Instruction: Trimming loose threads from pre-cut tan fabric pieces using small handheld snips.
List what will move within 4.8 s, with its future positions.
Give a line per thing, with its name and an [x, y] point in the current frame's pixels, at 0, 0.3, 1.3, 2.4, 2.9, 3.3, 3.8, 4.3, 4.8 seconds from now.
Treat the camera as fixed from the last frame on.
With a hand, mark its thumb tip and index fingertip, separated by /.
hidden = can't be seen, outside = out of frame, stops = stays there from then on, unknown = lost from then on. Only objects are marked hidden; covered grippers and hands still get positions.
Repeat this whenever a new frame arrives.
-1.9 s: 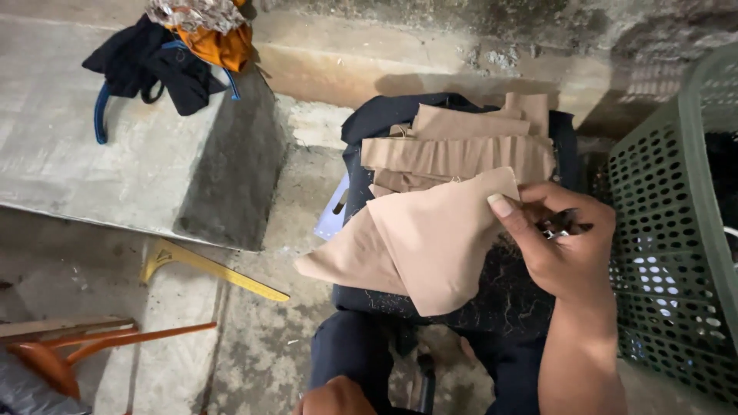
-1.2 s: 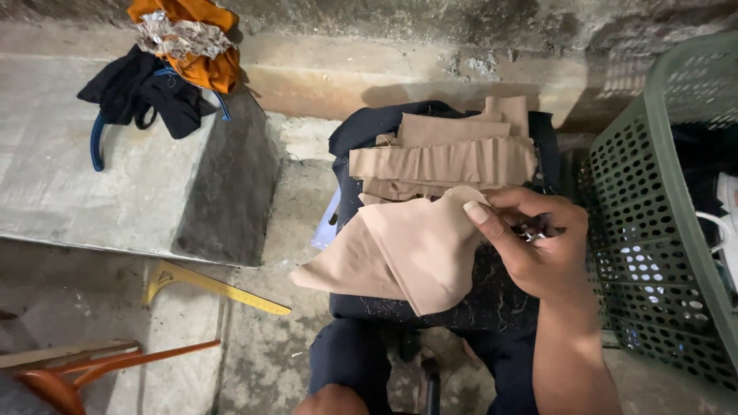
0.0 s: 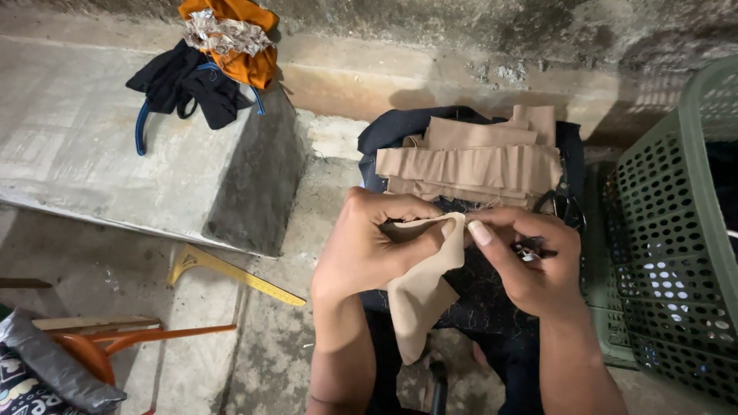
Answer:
small black thread snips: [532, 250] [526, 250] [536, 238] [523, 243] [531, 243] [518, 245] [518, 241] [545, 228] [527, 243]
left hand: [442, 223]/[448, 226] [444, 229]/[450, 226] [436, 216]/[441, 217] [448, 216]/[453, 215] stops
right hand: [468, 227]/[469, 215] [472, 220]/[458, 219] [488, 215]/[480, 205] [476, 216]/[468, 214] [480, 223]/[469, 215] [469, 220]/[458, 223] [475, 223]/[466, 224] [491, 204]/[487, 199] [470, 218]/[457, 225]

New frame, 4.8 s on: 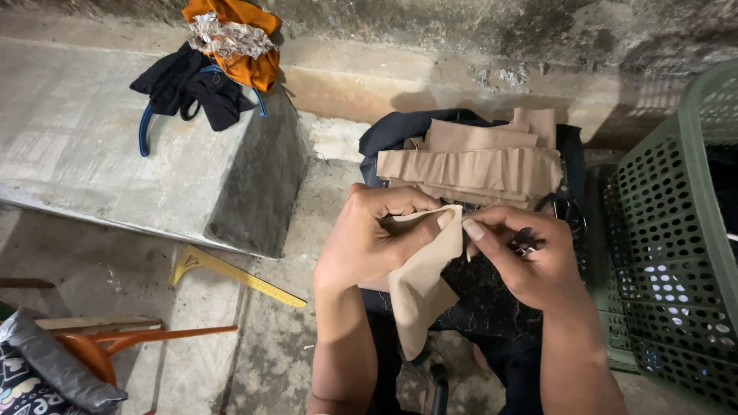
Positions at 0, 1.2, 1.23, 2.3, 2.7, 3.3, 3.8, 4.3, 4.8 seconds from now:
small black thread snips: [526, 243] [550, 228] [554, 228] [519, 242] [555, 230] [519, 243] [518, 243] [532, 239] [541, 231]
left hand: [445, 214]/[451, 213] [438, 226]/[424, 241] [438, 226]/[422, 240] [443, 229]/[430, 239] [447, 232]/[418, 247] [437, 226]/[430, 231] [438, 227]/[424, 238] [438, 232]/[403, 248] [440, 227]/[397, 242]
right hand: [470, 218]/[457, 226] [499, 199]/[487, 204] [504, 196]/[492, 202] [470, 225]/[460, 229] [505, 202]/[496, 214] [462, 225]/[451, 229] [464, 222]/[453, 233] [485, 214]/[474, 221] [488, 213]/[481, 207]

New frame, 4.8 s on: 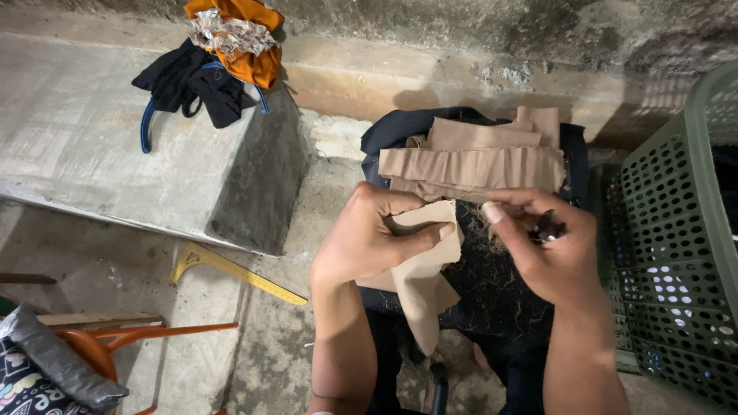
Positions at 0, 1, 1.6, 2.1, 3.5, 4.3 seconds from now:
tan fabric piece: [423, 267] [426, 274] [428, 278] [427, 286] [426, 267] [425, 268]
small black thread snips: [544, 229] [550, 232] [534, 237] [548, 223] [522, 242] [521, 236]
left hand: [443, 225]/[400, 240] [443, 236]/[398, 245] [446, 243]/[407, 253] [451, 254]/[409, 256] [443, 228]/[403, 245] [431, 229]/[396, 249]
right hand: [491, 211]/[484, 204] [492, 210]/[481, 202] [482, 209]/[477, 211] [507, 199]/[504, 205] [467, 225]/[462, 242] [472, 225]/[460, 220]

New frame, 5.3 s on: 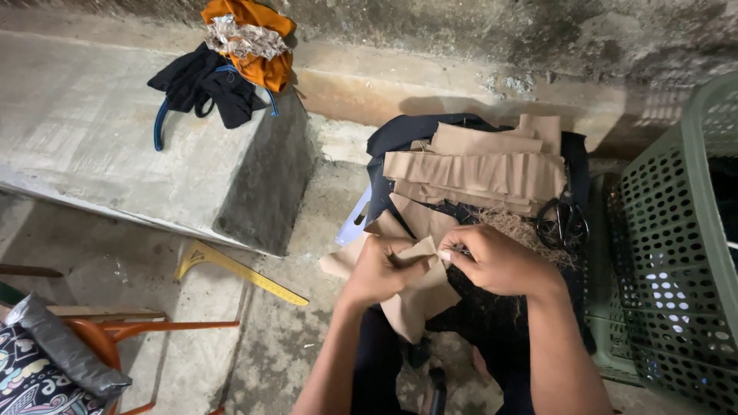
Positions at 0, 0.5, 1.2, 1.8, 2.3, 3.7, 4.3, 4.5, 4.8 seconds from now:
tan fabric piece: [417, 288] [426, 278] [432, 265] [429, 262] [432, 253] [430, 256] [443, 256] [446, 259] [446, 261]
small black thread snips: [501, 236] [492, 236] [530, 244] [525, 244] [503, 241] [504, 211] [510, 241] stops
left hand: [427, 262]/[399, 276] [441, 236]/[413, 254] [450, 228]/[418, 239] [451, 220]/[411, 234] [458, 210]/[413, 225] [449, 207]/[434, 224] [458, 207]/[443, 223] [465, 209]/[458, 221] [467, 214]/[472, 206]
right hand: [447, 253]/[453, 271] [456, 226]/[452, 243] [488, 213]/[476, 226] [477, 215]/[468, 219] [488, 208]/[479, 199] [492, 225]/[489, 176] [493, 234]/[495, 239] stops

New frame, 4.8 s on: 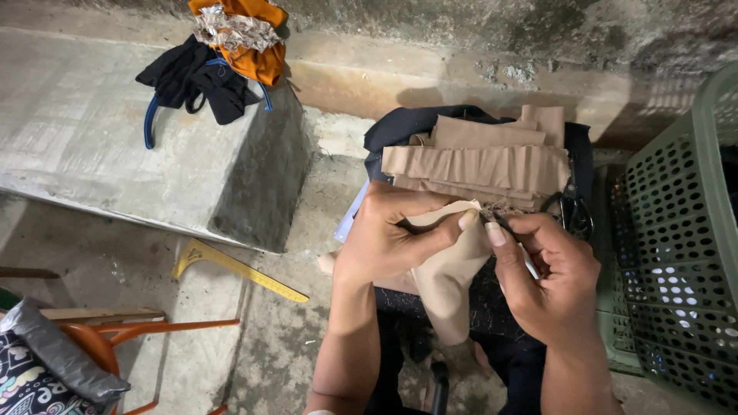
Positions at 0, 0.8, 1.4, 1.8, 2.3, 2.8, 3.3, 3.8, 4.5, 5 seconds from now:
tan fabric piece: [447, 265] [447, 266] [438, 270] [439, 265] [441, 265] [446, 265] [447, 267] [433, 271] [438, 271] [432, 278]
small black thread snips: [512, 239] [511, 233] [539, 210] [522, 232] [514, 239] [509, 242] [512, 237] [565, 220] [521, 224] [573, 220]
left hand: [469, 215]/[474, 206] [470, 215]/[463, 224] [465, 222]/[436, 243] [467, 214]/[408, 239] [466, 211]/[448, 234] [478, 201]/[481, 209] [480, 208]/[478, 214] [458, 220]/[414, 235] [466, 222]/[450, 236] [452, 232]/[445, 245]
right hand: [494, 235]/[499, 244] [492, 228]/[495, 240] [524, 210]/[522, 212] [490, 228]/[484, 219] [501, 218]/[496, 219] [498, 213]/[500, 210] [501, 209]/[500, 205] [535, 199]/[535, 218] [490, 216]/[491, 229] [540, 190]/[538, 200]

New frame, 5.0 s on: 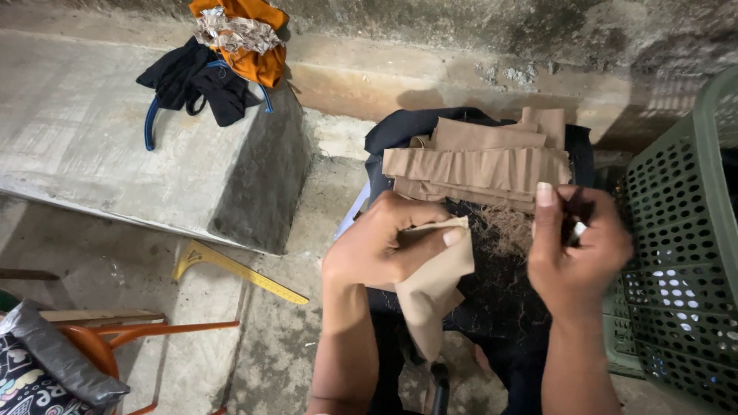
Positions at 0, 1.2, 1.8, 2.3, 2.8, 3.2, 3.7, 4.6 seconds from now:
small black thread snips: [573, 221] [519, 236] [517, 238] [518, 229] [515, 236] stops
left hand: [453, 232]/[445, 246] [457, 234]/[469, 192] [456, 233]/[469, 185] [457, 229]/[473, 178] [454, 231]/[471, 179] [453, 230]/[468, 177] [454, 232]/[470, 179] [449, 235]/[467, 187]
right hand: [541, 191]/[539, 201] [475, 233]/[471, 245] [473, 230]/[466, 238] [481, 220]/[468, 229] [470, 225]/[459, 233] [471, 229]/[460, 236] [470, 227]/[461, 237] [471, 234]/[464, 232]

